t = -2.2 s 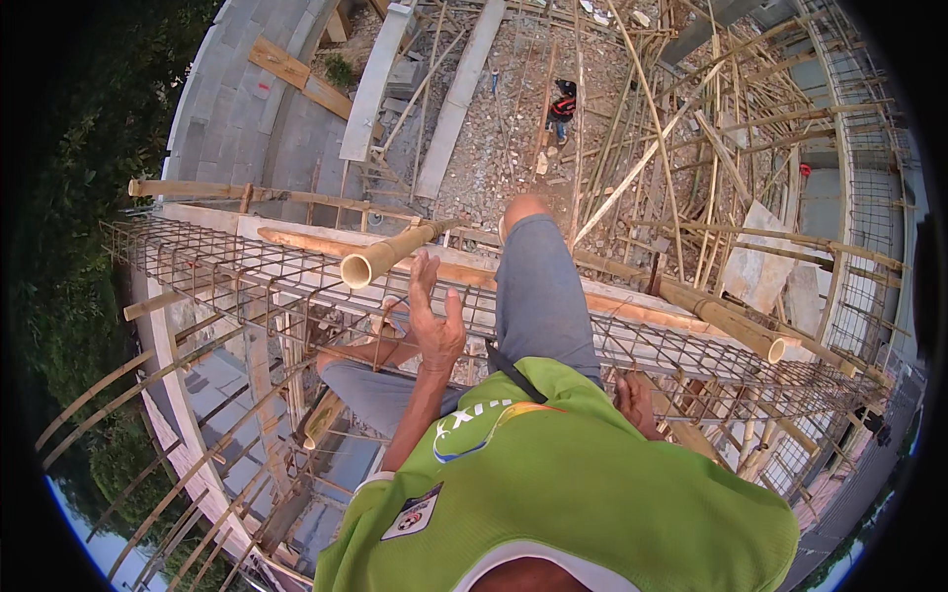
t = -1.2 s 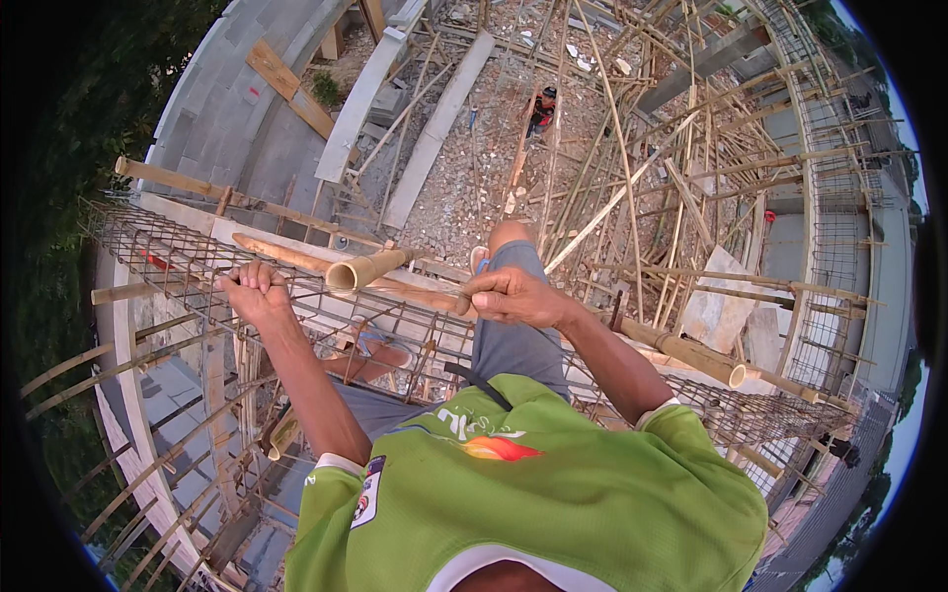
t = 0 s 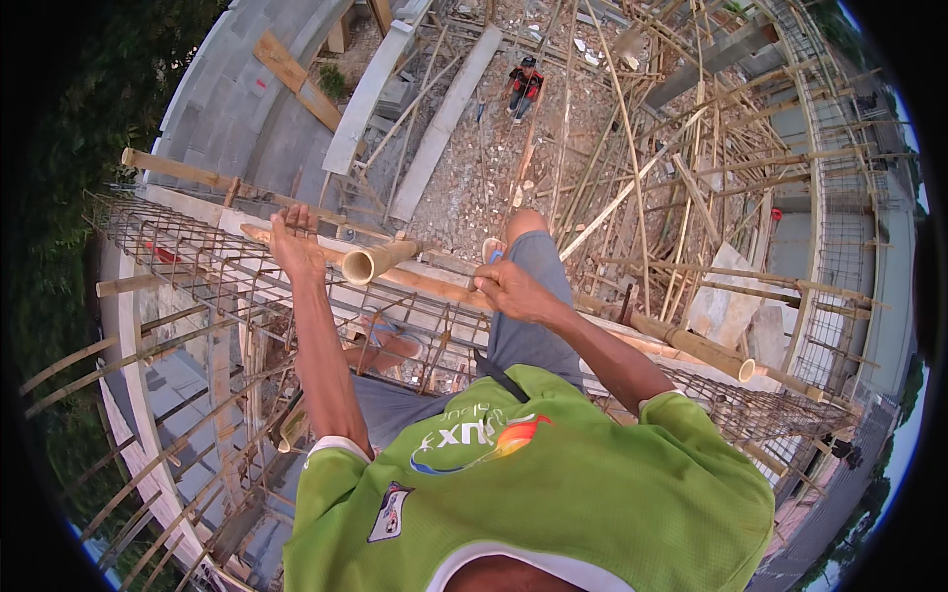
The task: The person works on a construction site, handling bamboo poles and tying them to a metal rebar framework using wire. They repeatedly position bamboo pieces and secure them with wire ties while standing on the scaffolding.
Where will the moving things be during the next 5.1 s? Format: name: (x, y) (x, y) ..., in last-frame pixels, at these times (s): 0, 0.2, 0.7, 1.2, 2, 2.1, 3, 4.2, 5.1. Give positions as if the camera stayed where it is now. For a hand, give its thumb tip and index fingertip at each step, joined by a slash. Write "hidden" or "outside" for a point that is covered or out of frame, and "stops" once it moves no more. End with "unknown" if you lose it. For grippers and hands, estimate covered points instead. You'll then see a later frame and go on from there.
long orange-brown wooden plank: (441, 289) (441, 289) (441, 289) (441, 289) (335, 274) (343, 267) (400, 285) (323, 276) (329, 264)
thin metal tie wire: (400, 260) (398, 259) (388, 231) (432, 264) (423, 272) (428, 270) (425, 257) (345, 247) (353, 245)
left hand: (270, 216)/(287, 215) (286, 218)/(302, 216) (317, 226)/(324, 223) (280, 271)/(282, 262) (347, 261)/(362, 267) (351, 258)/(367, 265) (356, 251)/(367, 258) (352, 272)/(363, 275) (355, 257)/(363, 260)
right hand: (478, 279)/(479, 290) (465, 275)/(470, 284) (449, 221)/(443, 234) (429, 261)/(431, 269) (429, 269)/(434, 282) (432, 267)/(436, 281) (433, 251)/(435, 263) (342, 211)/(339, 211) (358, 216)/(364, 214)

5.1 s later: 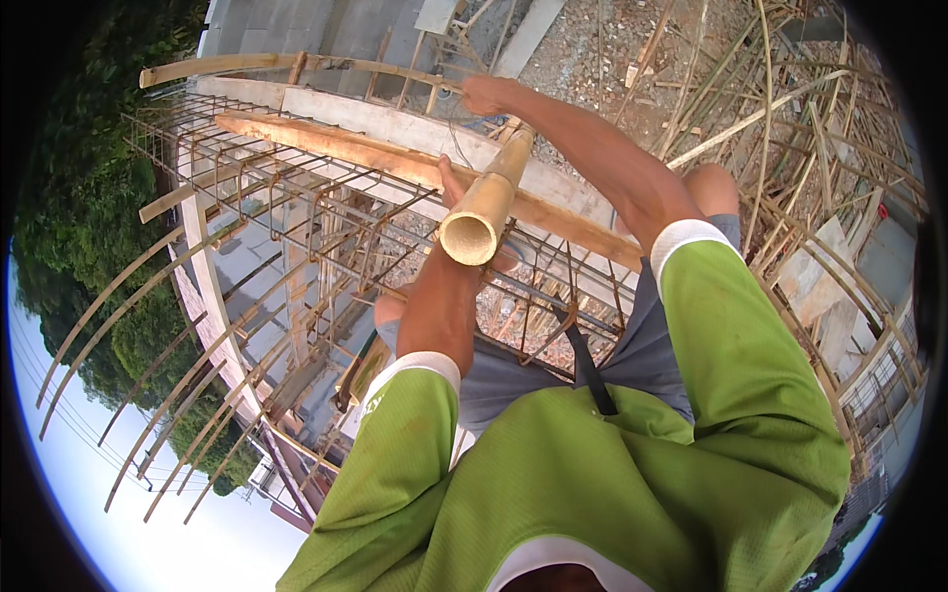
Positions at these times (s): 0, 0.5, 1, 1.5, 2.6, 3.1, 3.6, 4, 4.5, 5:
long orange-brown wooden plank: (422, 169) (428, 172) (426, 167) (426, 166) (425, 170) (426, 174) (428, 170) (455, 164) (465, 170) (471, 170)
thin metal tie wire: (456, 142) (506, 172) (512, 168) (514, 168) (513, 179) (512, 182) (518, 193) (532, 209) (495, 149) (485, 146)
left hand: (458, 160)/(469, 158) (465, 148)/(478, 149) (456, 158)/(474, 157) (456, 162)/(478, 160) (454, 168)/(484, 166) (452, 169)/(486, 165) (462, 164)/(498, 151) (478, 188)/(501, 168) (479, 196)/(502, 176) (491, 200)/(510, 178)
right hand: (466, 106)/(475, 104) (529, 194)/(531, 212) (504, 228)/(504, 233) (503, 230)/(493, 219) (498, 230)/(498, 223) (514, 220)/(512, 233) (522, 209)/(518, 223) (531, 202)/(528, 210) (497, 108)/(489, 112) (470, 82)/(467, 89)

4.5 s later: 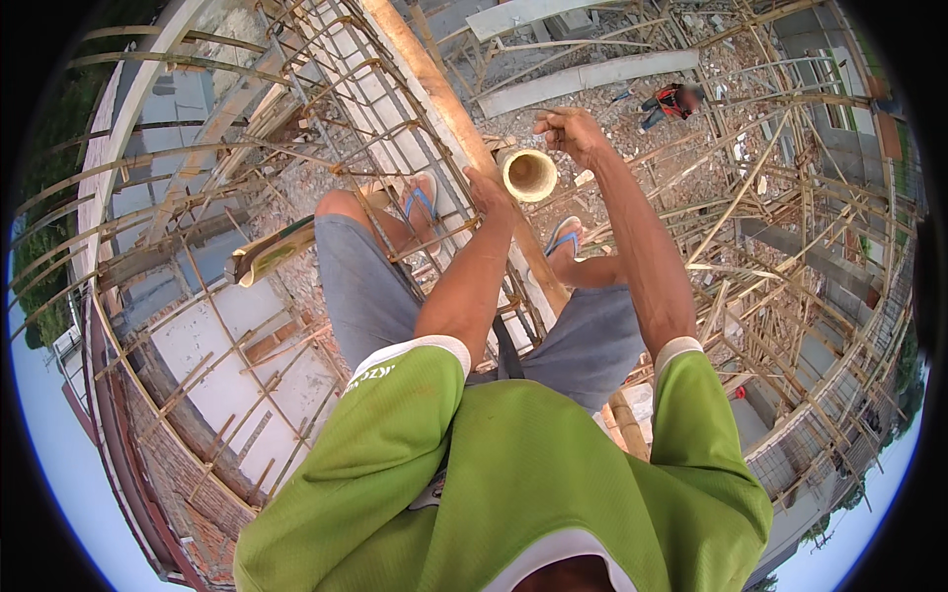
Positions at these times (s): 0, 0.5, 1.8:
thin metal tie wire: (518, 144) (504, 137) (522, 183)
left hand: (461, 171)/(484, 170) (459, 183)/(482, 178) (536, 145)/(537, 156)
right hand: (549, 118)/(537, 116) (536, 87)/(530, 89) (528, 215)/(528, 211)

